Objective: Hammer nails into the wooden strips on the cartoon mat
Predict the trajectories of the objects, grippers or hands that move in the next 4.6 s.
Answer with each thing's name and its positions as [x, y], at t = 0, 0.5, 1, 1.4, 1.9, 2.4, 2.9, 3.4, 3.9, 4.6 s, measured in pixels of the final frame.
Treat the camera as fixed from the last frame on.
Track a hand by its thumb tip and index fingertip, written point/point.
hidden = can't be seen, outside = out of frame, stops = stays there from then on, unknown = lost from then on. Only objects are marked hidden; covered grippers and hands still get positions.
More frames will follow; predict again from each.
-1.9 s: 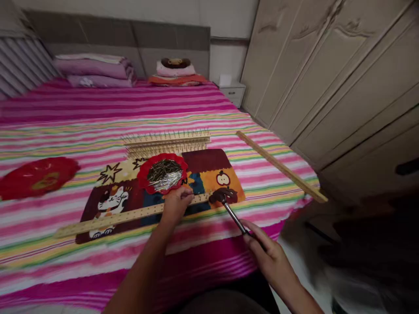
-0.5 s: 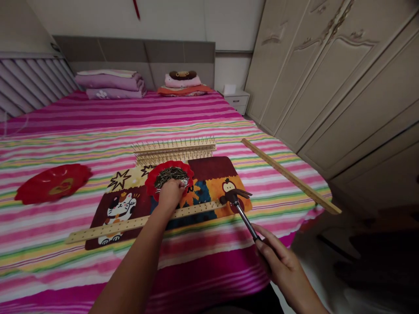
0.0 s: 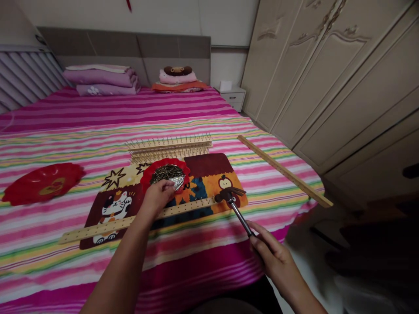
claw hammer with metal shaft and black grip: [240, 216] [239, 220] [237, 217] [220, 213] [237, 215] [237, 218] [235, 222] [235, 222] [224, 217] [226, 214]
small metal nail: [174, 185] [196, 202] [198, 204] [199, 205] hidden hidden hidden hidden hidden hidden
small metal nail: hidden hidden hidden hidden hidden hidden [180, 195] [190, 200] [192, 203] hidden
left hand: [177, 188]/[176, 187] [196, 204]/[194, 203] [197, 205]/[198, 206] [196, 206]/[198, 208] [182, 193]/[184, 192] [175, 181]/[175, 185] [180, 197]/[179, 192] [191, 199]/[190, 197] [192, 203]/[193, 203] [183, 197]/[185, 195]
right hand: [252, 237]/[246, 222] [251, 240]/[246, 226] [249, 239]/[243, 223] [236, 232]/[226, 215] [249, 236]/[243, 220] [249, 239]/[244, 223] [248, 244]/[242, 227] [248, 242]/[241, 227] [238, 236]/[230, 221] [239, 234]/[232, 218]

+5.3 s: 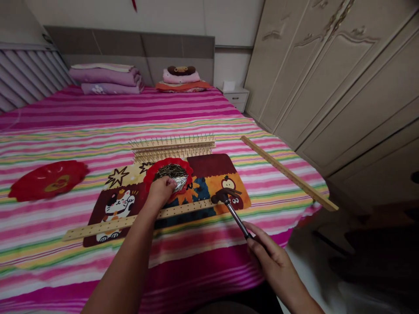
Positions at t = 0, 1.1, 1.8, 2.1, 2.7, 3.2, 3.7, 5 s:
claw hammer with metal shaft and black grip: [236, 217] [236, 222] [216, 218] [227, 219] [232, 221] [231, 223] [231, 224] [225, 222]
small metal nail: [175, 184] [192, 205] [194, 208] hidden hidden hidden hidden hidden
small metal nail: hidden hidden hidden hidden hidden [173, 189] [175, 203] [188, 204]
left hand: [177, 183]/[175, 186] [196, 206]/[193, 206] [193, 209]/[193, 211] [185, 202]/[187, 200] [170, 186]/[171, 189] [176, 189]/[173, 188] [176, 202]/[173, 197] [187, 203]/[188, 203]
right hand: [248, 239]/[242, 223] [249, 243]/[242, 227] [231, 237]/[222, 220] [242, 240]/[233, 224] [245, 242]/[238, 226] [245, 244]/[237, 227] [243, 245]/[236, 228] [239, 241]/[230, 226]

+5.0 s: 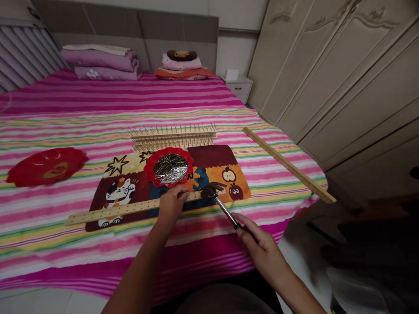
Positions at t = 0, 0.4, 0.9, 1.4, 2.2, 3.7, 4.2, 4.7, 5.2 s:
claw hammer with metal shaft and black grip: [225, 210] [206, 201] [233, 206] [231, 208] [230, 213] [217, 205] [215, 204] [214, 201] [229, 207]
small metal nail: hidden hidden hidden [173, 176] [185, 196] [185, 197] [189, 194] [189, 195] hidden
left hand: [188, 192]/[189, 193] [188, 193]/[187, 196] [170, 180]/[173, 178] [171, 177]/[171, 178] [187, 195]/[187, 193] [185, 196]/[186, 195] [187, 195]/[190, 194] [186, 195]/[188, 194] [171, 175]/[171, 177]
right hand: [239, 228]/[230, 214] [220, 215]/[210, 201] [245, 227]/[239, 211] [244, 229]/[237, 214] [242, 232]/[235, 217] [232, 224]/[224, 208] [227, 220]/[220, 206] [227, 219]/[220, 204] [240, 228]/[236, 212]

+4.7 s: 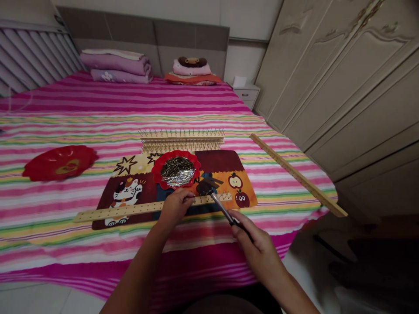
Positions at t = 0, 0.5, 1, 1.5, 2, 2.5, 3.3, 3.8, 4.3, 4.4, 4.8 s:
claw hammer with metal shaft and black grip: [222, 208] [236, 215] [234, 219] [235, 222] [232, 224] [233, 224] [236, 221] [232, 219] [208, 203] [205, 207] [228, 208]
left hand: [192, 199]/[194, 198] [177, 178]/[177, 180] [174, 177]/[174, 179] [166, 231]/[165, 234] [167, 240]/[170, 240] [172, 238]/[177, 241] [189, 197]/[186, 196] [190, 195]/[186, 195] [188, 198]/[188, 199] [187, 199]/[188, 199] [182, 193]/[183, 190]
right hand: [235, 227]/[227, 211] [248, 237]/[243, 220] [246, 240]/[240, 223] [246, 244]/[240, 226] [245, 248]/[238, 229] [246, 247]/[239, 230] [249, 245]/[242, 227] [245, 243]/[239, 226] [223, 223]/[215, 208] [221, 223]/[212, 209] [241, 231]/[235, 214]

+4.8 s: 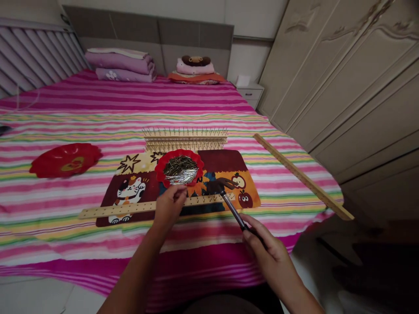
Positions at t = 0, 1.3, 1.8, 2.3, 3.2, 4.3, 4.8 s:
claw hammer with metal shaft and black grip: [232, 208] [238, 218] [237, 219] [227, 215] [239, 215] [234, 221] [219, 214]
small metal nail: hidden [185, 196] [191, 200] [192, 202] hidden hidden hidden
left hand: [186, 191]/[187, 188] [185, 197]/[184, 193] [192, 200]/[189, 201] [192, 203]/[192, 204] [185, 177]/[189, 175] [185, 197]/[183, 197] [184, 199]/[185, 199]
right hand: [245, 232]/[239, 214] [250, 241]/[244, 224] [250, 242]/[243, 225] [242, 237]/[233, 221] [252, 239]/[245, 221] [248, 244]/[240, 225] [234, 236]/[225, 220]

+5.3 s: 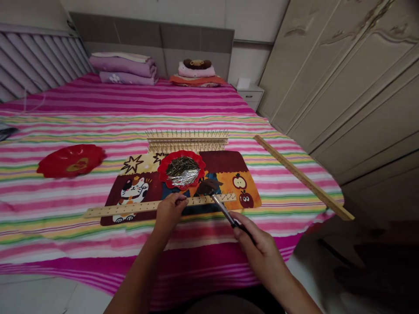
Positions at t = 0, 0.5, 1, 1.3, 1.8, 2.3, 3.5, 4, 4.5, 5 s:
claw hammer with metal shaft and black grip: [223, 208] [241, 213] [239, 215] [236, 220] [235, 221] [231, 220] [234, 217] [233, 220] [229, 222] [227, 223]
small metal nail: hidden hidden [179, 178] [178, 198] [185, 200] [186, 201] hidden hidden hidden hidden
left hand: [186, 200]/[186, 200] [183, 176]/[182, 177] [181, 180]/[178, 176] [179, 200]/[178, 194] [186, 200]/[185, 198] [187, 201]/[185, 200] [182, 175]/[179, 177] [180, 176]/[178, 177] [180, 196]/[177, 196] [178, 198]/[178, 199]
right hand: [237, 229]/[229, 214] [254, 236]/[248, 220] [253, 239]/[246, 223] [249, 242]/[243, 225] [249, 243]/[241, 226] [244, 242]/[236, 225] [248, 238]/[241, 223] [247, 242]/[239, 224] [243, 243]/[235, 226] [241, 244]/[233, 227]

